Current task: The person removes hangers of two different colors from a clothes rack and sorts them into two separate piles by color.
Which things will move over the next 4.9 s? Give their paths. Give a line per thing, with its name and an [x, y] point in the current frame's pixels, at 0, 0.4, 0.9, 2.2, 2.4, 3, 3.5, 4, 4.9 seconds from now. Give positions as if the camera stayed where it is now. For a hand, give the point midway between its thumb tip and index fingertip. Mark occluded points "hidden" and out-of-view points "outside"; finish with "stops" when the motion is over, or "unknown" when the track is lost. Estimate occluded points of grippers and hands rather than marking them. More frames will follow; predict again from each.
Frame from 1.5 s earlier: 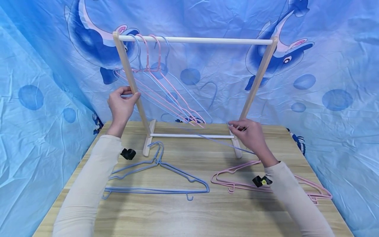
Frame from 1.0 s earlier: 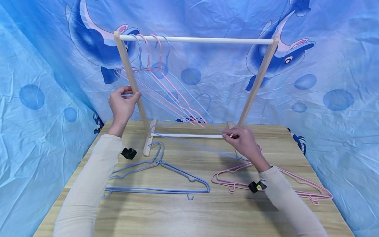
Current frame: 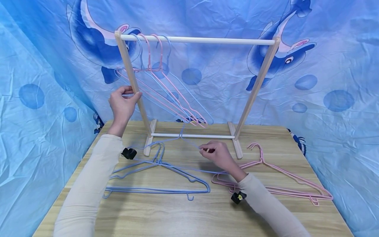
light blue wire hanger: [179, 151] [170, 160] [161, 170] [158, 175] stops
right hand: [196, 151] [186, 156] [176, 166] [172, 172] [174, 168] [176, 160] [186, 133] [191, 102] [185, 93]

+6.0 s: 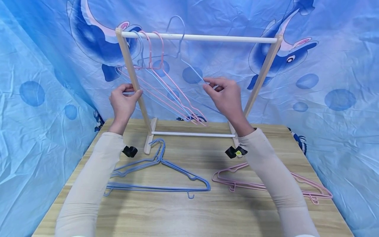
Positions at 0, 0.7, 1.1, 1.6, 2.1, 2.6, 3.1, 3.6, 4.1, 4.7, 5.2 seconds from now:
light blue wire hanger: [181, 71] [199, 76] [204, 88] [200, 97] [201, 108] [198, 120] [194, 134] [184, 145] [167, 158] [158, 169] [160, 170]
right hand: [200, 81] [223, 88] [226, 97] [224, 105] [222, 113] [219, 124] [215, 135] [204, 146] [188, 157] [177, 166] [176, 167]

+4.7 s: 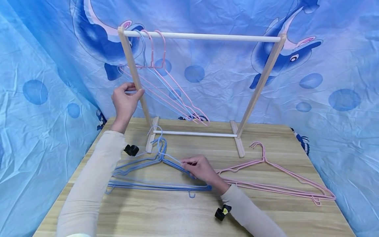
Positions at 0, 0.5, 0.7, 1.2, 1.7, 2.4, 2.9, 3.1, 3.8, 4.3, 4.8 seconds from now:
right hand: [177, 165] [177, 166] [177, 166] [178, 167] [179, 168] [182, 163] [185, 153] [188, 138] [187, 97] [182, 92] [178, 92]

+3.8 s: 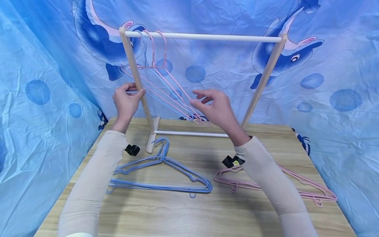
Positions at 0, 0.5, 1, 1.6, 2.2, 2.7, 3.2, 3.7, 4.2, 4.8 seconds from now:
pink wire hanger: [168, 83] [168, 83] [168, 83] [169, 82] [172, 77] [186, 76] [204, 82] [225, 94] [240, 109] [258, 126]
right hand: [188, 97] [183, 92] [179, 92] [183, 90] [189, 85] [207, 84] [231, 90] [252, 104] [268, 117] [286, 134]

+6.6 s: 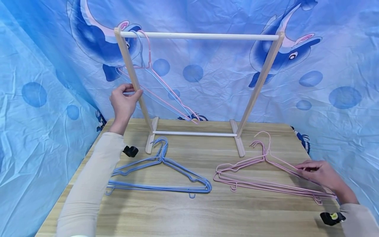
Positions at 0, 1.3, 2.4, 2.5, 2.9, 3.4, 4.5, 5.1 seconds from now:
right hand: [297, 171] [289, 174] [254, 131] [249, 127] [226, 111] [201, 97] [167, 91] [171, 91]

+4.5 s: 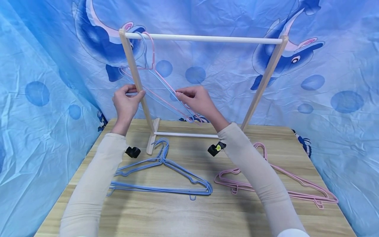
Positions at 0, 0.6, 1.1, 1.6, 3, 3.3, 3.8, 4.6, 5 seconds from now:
pink wire hanger: [158, 85] [160, 84] [161, 82] [168, 76] [229, 93] [243, 100] [259, 117] [274, 138] [276, 149]
right hand: [171, 93] [175, 93] [178, 89] [189, 83] [257, 102] [272, 111] [291, 126] [306, 147] [307, 155]

